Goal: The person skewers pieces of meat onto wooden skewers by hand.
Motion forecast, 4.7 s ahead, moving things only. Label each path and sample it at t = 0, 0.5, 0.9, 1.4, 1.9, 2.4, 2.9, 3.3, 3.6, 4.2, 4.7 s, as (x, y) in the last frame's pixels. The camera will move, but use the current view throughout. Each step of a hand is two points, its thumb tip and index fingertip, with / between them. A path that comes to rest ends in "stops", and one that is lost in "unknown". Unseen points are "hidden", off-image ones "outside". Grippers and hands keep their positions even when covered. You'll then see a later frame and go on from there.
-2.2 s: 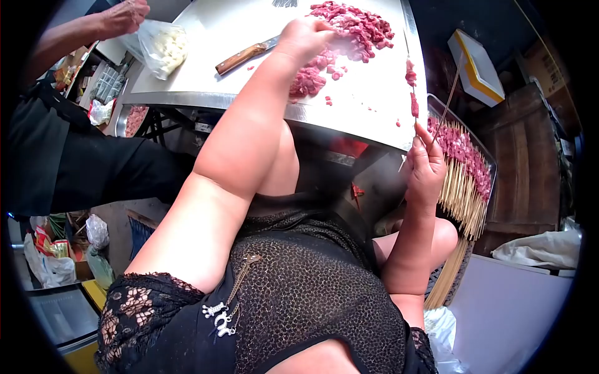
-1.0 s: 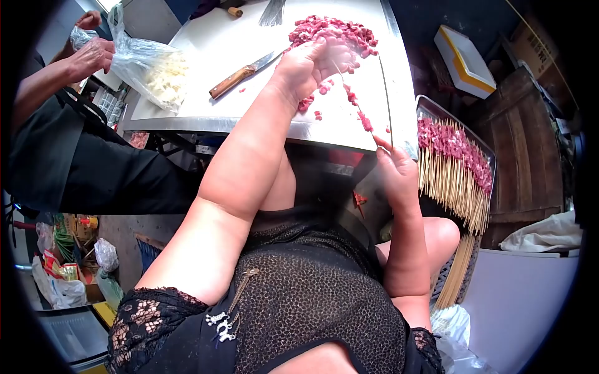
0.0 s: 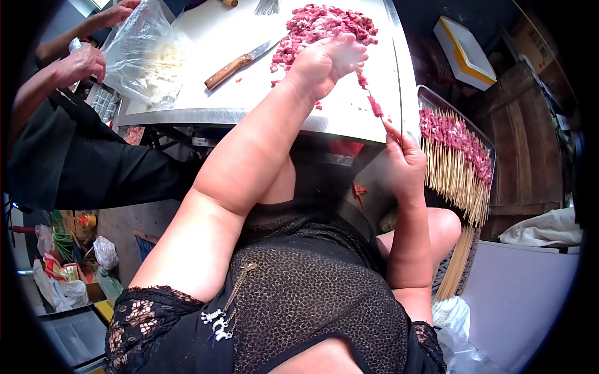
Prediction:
wooden skewer with meat: (373, 103) (374, 104) (374, 102) (374, 101) (373, 102) (376, 99) (372, 101) (409, 99) (399, 99) (404, 105) (404, 105)
wooden skewer: (400, 101) (404, 102) (402, 98) (405, 98) (402, 99) (407, 94) (396, 99) (407, 88) (415, 80) (387, 91) (365, 95)
left hand: (342, 36)/(354, 39) (336, 33)/(348, 35) (338, 39)/(353, 39) (345, 36)/(352, 35) (339, 39)/(353, 41) (356, 44)/(369, 51) (363, 52)/(377, 63) (305, 23)/(313, 22) (325, 43)/(327, 39) (343, 62)/(335, 61) (339, 38)/(352, 41)
right hand: (388, 137)/(387, 122) (388, 143)/(385, 129) (388, 142)/(386, 129) (387, 140)/(386, 126) (387, 137)/(384, 125) (384, 131)/(377, 118) (370, 129)/(366, 116) (417, 131)/(416, 118) (410, 118)/(404, 111) (391, 129)/(378, 129) (380, 138)/(376, 125)

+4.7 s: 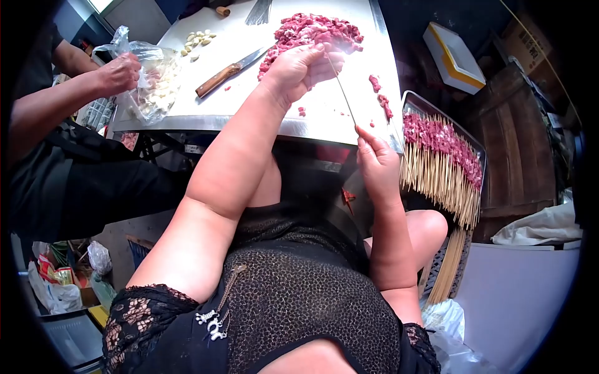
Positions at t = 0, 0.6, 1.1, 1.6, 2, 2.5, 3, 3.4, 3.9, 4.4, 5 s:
wooden skewer: (345, 101) (350, 105) (344, 104) (351, 107) (349, 107) (353, 101) (366, 104) (365, 99) (346, 106) stops
left hand: (320, 46)/(333, 49) (327, 51)/(338, 55) (321, 41)/(330, 44) (324, 47)/(337, 53) (330, 50)/(345, 58) (338, 53)/(354, 60) (372, 91)/(380, 99) (306, 65)/(298, 66) (300, 41)/(306, 45) (317, 45)/(326, 51) (321, 48)/(332, 54)
right hand: (361, 142)/(357, 129) (360, 137)/(358, 125) (358, 138)/(356, 127) (365, 140)/(362, 127) (359, 138)/(356, 127) (362, 135)/(362, 120) (373, 121)/(369, 108) (370, 127)/(366, 117) (355, 135)/(351, 124) unknown

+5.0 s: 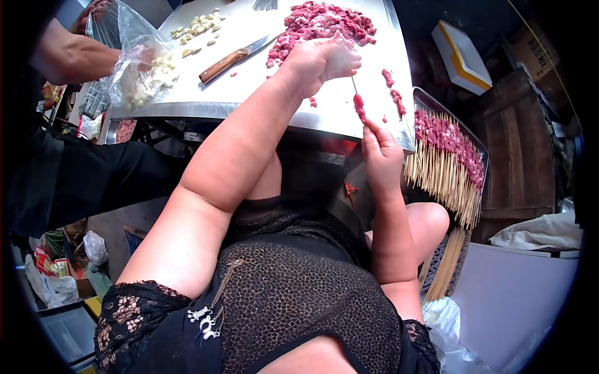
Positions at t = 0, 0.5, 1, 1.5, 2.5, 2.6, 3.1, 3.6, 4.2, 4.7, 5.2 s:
wooden skewer: (358, 101) (364, 100) (382, 96) (371, 95) (352, 101) (353, 102) (359, 97) (361, 99) (365, 96) (356, 96) (364, 98)
left hand: (339, 37)/(349, 45) (353, 51)/(364, 52) (374, 73)/(384, 76) (307, 58)/(299, 58) (328, 37)/(333, 33) (330, 37)/(333, 35) (347, 47)/(348, 43) (340, 37)/(349, 41) (355, 55)/(366, 59) (343, 46)/(356, 52) (350, 45)/(368, 59)
right hand: (365, 130)/(363, 119) (368, 128)/(364, 116) (381, 121)/(376, 110) (376, 124)/(370, 113) (363, 132)/(358, 122) (364, 132)/(359, 121) (366, 125)/(363, 114) (370, 130)/(366, 120) (369, 121)/(365, 110) (358, 136)/(356, 121) (364, 139)/(362, 125)

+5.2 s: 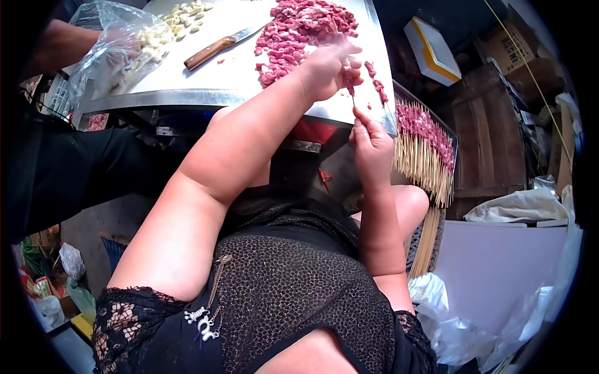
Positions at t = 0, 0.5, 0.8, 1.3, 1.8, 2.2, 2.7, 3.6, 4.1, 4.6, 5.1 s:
wooden skewer: (350, 87) (369, 96) stops
bunch of wooden skewers: hidden hidden (432, 225) (428, 235) (473, 218) (370, 85) (361, 82) (362, 91) (364, 89) (366, 89) (369, 84)
left hand: (347, 37)/(359, 51) (345, 41)/(340, 34) (320, 21)/(323, 19) (318, 24)/(314, 16) (331, 53)/(331, 49) (319, 24)/(327, 29) (335, 25)/(339, 28) (324, 24)/(338, 30) (338, 38)/(346, 44) (331, 30)/(339, 36) (332, 27)/(347, 35)
right hand: (357, 122)/(354, 110) (432, 144)/(436, 132) (426, 238)/(427, 238) (416, 255)/(416, 257) (454, 238)/(454, 235) (360, 121)/(363, 124) (353, 113)/(352, 117) (353, 126)/(351, 116) (357, 122)/(354, 114) stops

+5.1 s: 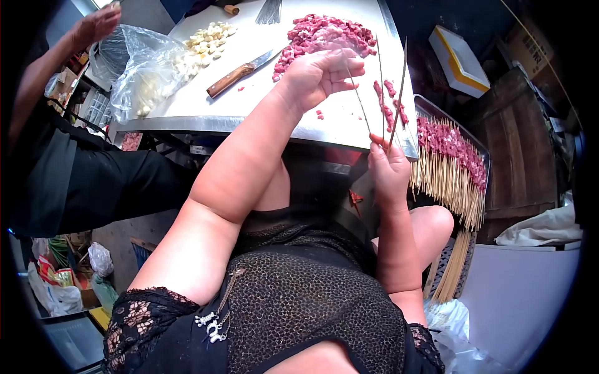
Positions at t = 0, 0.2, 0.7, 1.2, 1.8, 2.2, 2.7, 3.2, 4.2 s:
bunch of wooden skewers: (383, 107) (381, 107) (372, 112) (376, 110) (382, 108) (401, 106) (399, 108) (387, 108) (375, 113)
left hand: (337, 50)/(353, 57) (335, 49)/(349, 56) (319, 43)/(332, 48) (328, 49)/(339, 52) (342, 55)/(354, 62) (382, 106)/(390, 111) (332, 87)/(323, 86) (322, 54)/(328, 59) (329, 54)/(332, 53)
right hand: (373, 147)/(370, 137) (376, 146)/(376, 135) (371, 148)/(369, 137) (372, 148)/(370, 139) (373, 148)/(369, 138) (386, 134)/(383, 124) (384, 139)/(381, 129) (375, 145)/(372, 135) (368, 148)/(364, 138)

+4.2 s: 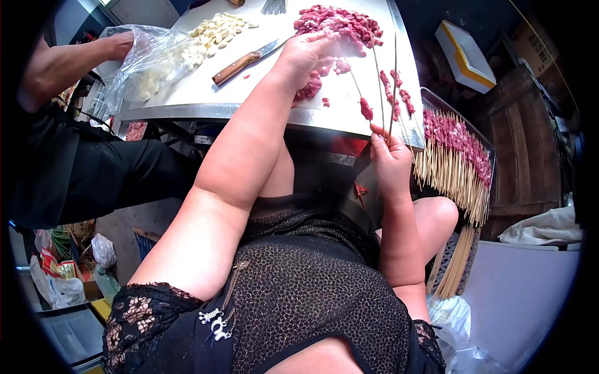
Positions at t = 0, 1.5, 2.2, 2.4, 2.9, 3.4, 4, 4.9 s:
bunch of wooden skewers: (382, 101) (380, 100) (378, 100) (380, 101) (399, 96) (387, 98) (378, 96) (379, 98)
left hand: (336, 41)/(338, 41) (332, 37)/(337, 40) (335, 37)/(336, 34) (336, 37)/(334, 32) (359, 65)/(360, 62) (337, 35)/(347, 37) stops
right hand: (374, 136)/(370, 126) (374, 137)/(371, 127) (371, 136)/(367, 127) (371, 134)/(367, 125) (383, 127)/(381, 118) (376, 139)/(373, 128) (366, 134)/(362, 124) (374, 135)/(373, 125)

